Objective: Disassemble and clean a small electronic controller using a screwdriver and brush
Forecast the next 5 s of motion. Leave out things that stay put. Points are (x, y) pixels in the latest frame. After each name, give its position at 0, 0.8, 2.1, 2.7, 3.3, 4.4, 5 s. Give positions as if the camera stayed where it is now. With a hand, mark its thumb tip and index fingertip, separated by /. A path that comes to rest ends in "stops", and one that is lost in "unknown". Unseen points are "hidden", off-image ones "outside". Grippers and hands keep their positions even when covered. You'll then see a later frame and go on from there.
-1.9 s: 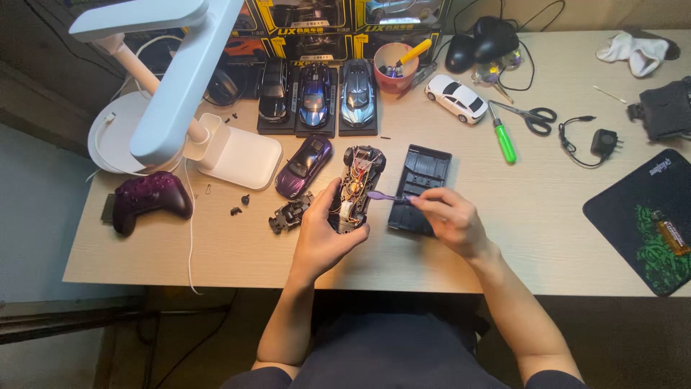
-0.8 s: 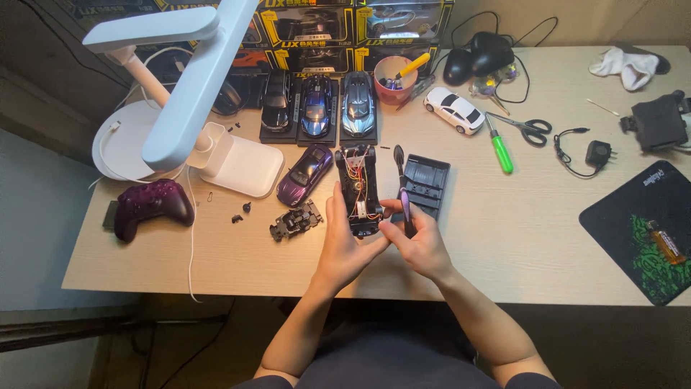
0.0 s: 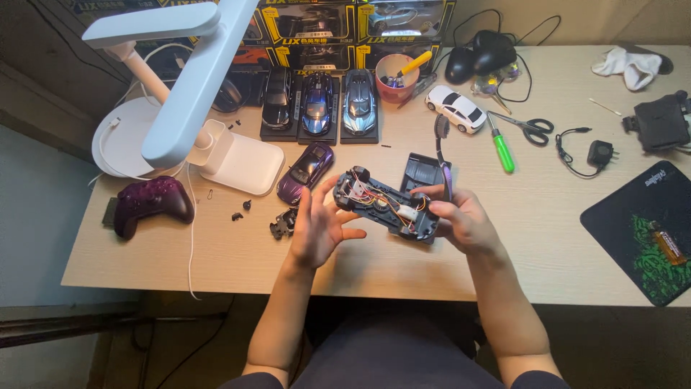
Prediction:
black toy car chassis with wires: (385, 205) (345, 142) (353, 145) (345, 146) (356, 176) (358, 186) (358, 186)
purple and black toothbrush: (446, 169) (392, 184) (398, 169) (456, 149) (460, 159) stops
black toy car interior insert: (284, 225) (284, 225) (284, 225) (284, 225) (284, 225) (284, 225) (309, 217)
left hand: (302, 189)/(340, 178) (322, 153)/(328, 140) (324, 157)/(336, 143) (333, 161)/(324, 144) (362, 193)/(340, 166) (348, 176)/(329, 160) (305, 236)/(289, 215)
right hand: (427, 206)/(413, 192) (400, 192)/(389, 178) (408, 181)/(400, 166) (457, 160)/(453, 147) (464, 167)/(463, 164) (464, 171)/(466, 161) (459, 171)/(468, 158)

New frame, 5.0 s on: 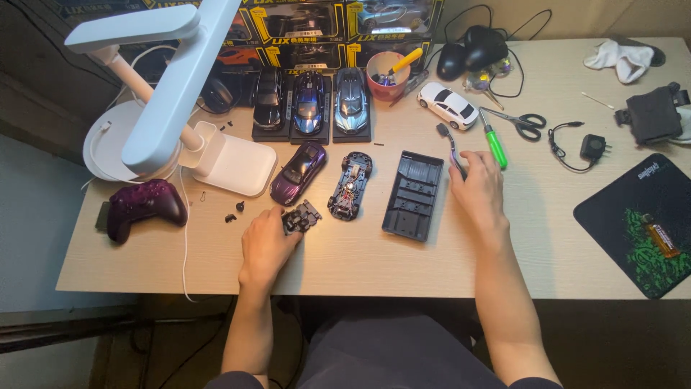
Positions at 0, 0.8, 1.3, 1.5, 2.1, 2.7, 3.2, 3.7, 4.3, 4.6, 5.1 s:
black toy car interior insert: (298, 218) (311, 204) (307, 210) (306, 216) (311, 208) (302, 214) (302, 214) (309, 208) (340, 183) (327, 184) (312, 213)
left hand: (298, 236)/(282, 216) (315, 219)/(295, 202) (320, 226)/(289, 208) (288, 215)/(264, 204) (323, 210)/(313, 199) (357, 195)/(341, 166) (369, 197)/(339, 167) (317, 228)/(287, 204) (348, 199)/(322, 176) (315, 203)/(311, 173) (320, 230)/(297, 213)

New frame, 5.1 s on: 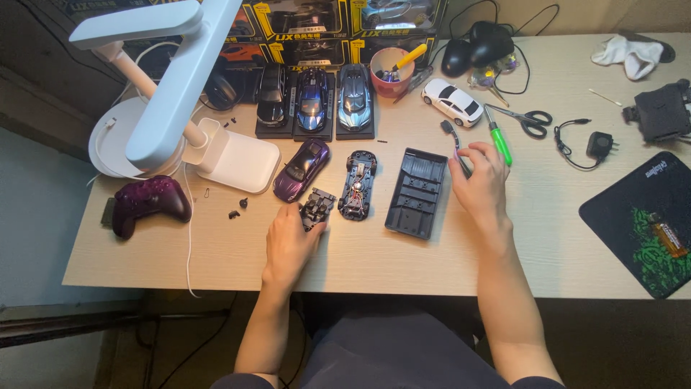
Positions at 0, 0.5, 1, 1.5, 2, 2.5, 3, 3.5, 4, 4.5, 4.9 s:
black toy car interior insert: (315, 210) (320, 211) (333, 187) (356, 173) (360, 169) (358, 169) (351, 189) (361, 178) (355, 187) (356, 183) (358, 179)
left hand: (322, 227)/(300, 210) (317, 204)/(293, 190) (341, 206)/(319, 184) (362, 190)/(344, 180) (366, 180)/(347, 171) (360, 181)/(342, 171) (339, 201)/(343, 179) (344, 160)/(367, 159) (356, 172)/(369, 178) (356, 171)/(340, 170) (352, 179)/(345, 180)
right hand: (452, 160)/(459, 154) (451, 161)/(459, 155) (450, 160)/(457, 154) (447, 160)/(455, 154) (447, 161)/(455, 155) (447, 162)/(455, 156) (446, 162)/(453, 156) (441, 162)/(447, 156) (441, 162)/(446, 155) (439, 160)/(444, 153) (395, 179)/(393, 173)

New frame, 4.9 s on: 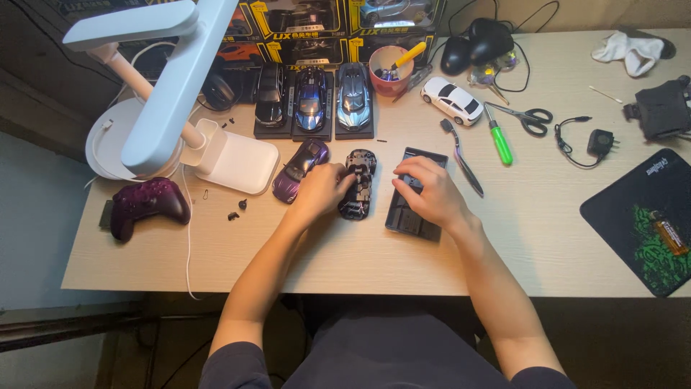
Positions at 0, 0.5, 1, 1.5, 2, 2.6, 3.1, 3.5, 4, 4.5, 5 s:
black toy car chassis with wires: (357, 186) (357, 186) (357, 186) (358, 186) (371, 177) (338, 161) (343, 163) (346, 168) (349, 172) (350, 172) (360, 169)
black toy car interior insert: (358, 179) (358, 177) (359, 176) (359, 178) (369, 169) (345, 150) (349, 152) (351, 155) (353, 158) (356, 158) (360, 156)
left hand: (353, 179)/(345, 181) (351, 172)/(344, 172) (352, 173)/(344, 172) (360, 184)/(343, 176) (373, 172)/(372, 171) (352, 157)/(342, 160) (355, 164)/(351, 149) (353, 166)/(352, 155) (351, 168)/(353, 163) (354, 166)/(357, 160) (355, 171)/(354, 167)
right hand: (397, 179)/(394, 173) (383, 165)/(382, 160) (377, 153)/(378, 146) (366, 156)/(364, 151) (375, 143)/(373, 136) (365, 160)/(361, 157) (364, 161)/(362, 161) (368, 164)/(365, 168) (368, 164)/(366, 168) (364, 166)/(368, 171) (367, 166)/(371, 166)

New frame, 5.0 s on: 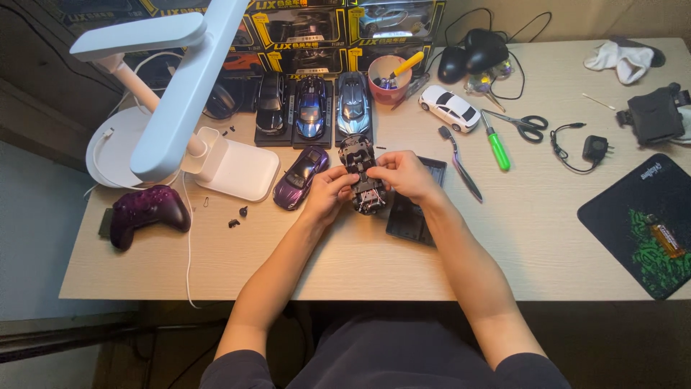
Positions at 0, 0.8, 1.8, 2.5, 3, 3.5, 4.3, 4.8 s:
black toy car chassis with wires: (363, 176) (363, 190) (364, 198) (345, 219) (344, 221) (345, 218) (348, 208) (352, 200)
black toy car interior insert: (361, 164) (363, 181) (365, 190) (350, 211) (349, 213) (351, 210) (352, 200) (354, 192)
left hand: (356, 179)/(354, 175) (354, 167)/(361, 173) (361, 173)/(361, 181) (358, 191)/(357, 200) (357, 194)/(357, 201) (359, 190)/(357, 200) (362, 182)/(361, 194) (354, 173)/(349, 162)
right hand: (368, 174)/(372, 174) (371, 164)/(373, 160) (364, 165)/(363, 166) (371, 188)/(365, 189) (369, 190)/(363, 193) (368, 183)/(363, 188) (371, 169)/(365, 173) (386, 150)/(384, 143)

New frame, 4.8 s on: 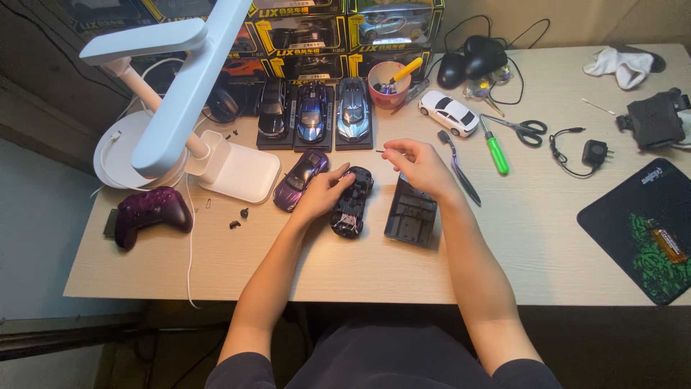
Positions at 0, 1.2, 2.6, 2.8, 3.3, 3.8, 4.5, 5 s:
purple and black toothbrush: (458, 169) (458, 169) (457, 161) (460, 158) (356, 177) (346, 177) (352, 184) (349, 192)
purple toy car body shell: (300, 179) (300, 179) (297, 158) stops
left hand: (355, 175)/(350, 165) (350, 173)/(347, 171) (274, 151)/(307, 139) (279, 149)/(308, 136) (280, 147)/(307, 132) (274, 151)/(303, 135) (273, 150)/(305, 135) (274, 154)/(314, 139)
right hand: (386, 153)/(385, 146) (388, 160)/(385, 152) (462, 172)/(462, 167) (463, 167)/(462, 163) (363, 181)/(342, 164) (357, 186)/(335, 170) (360, 191)/(338, 181) (358, 198)/(337, 189)

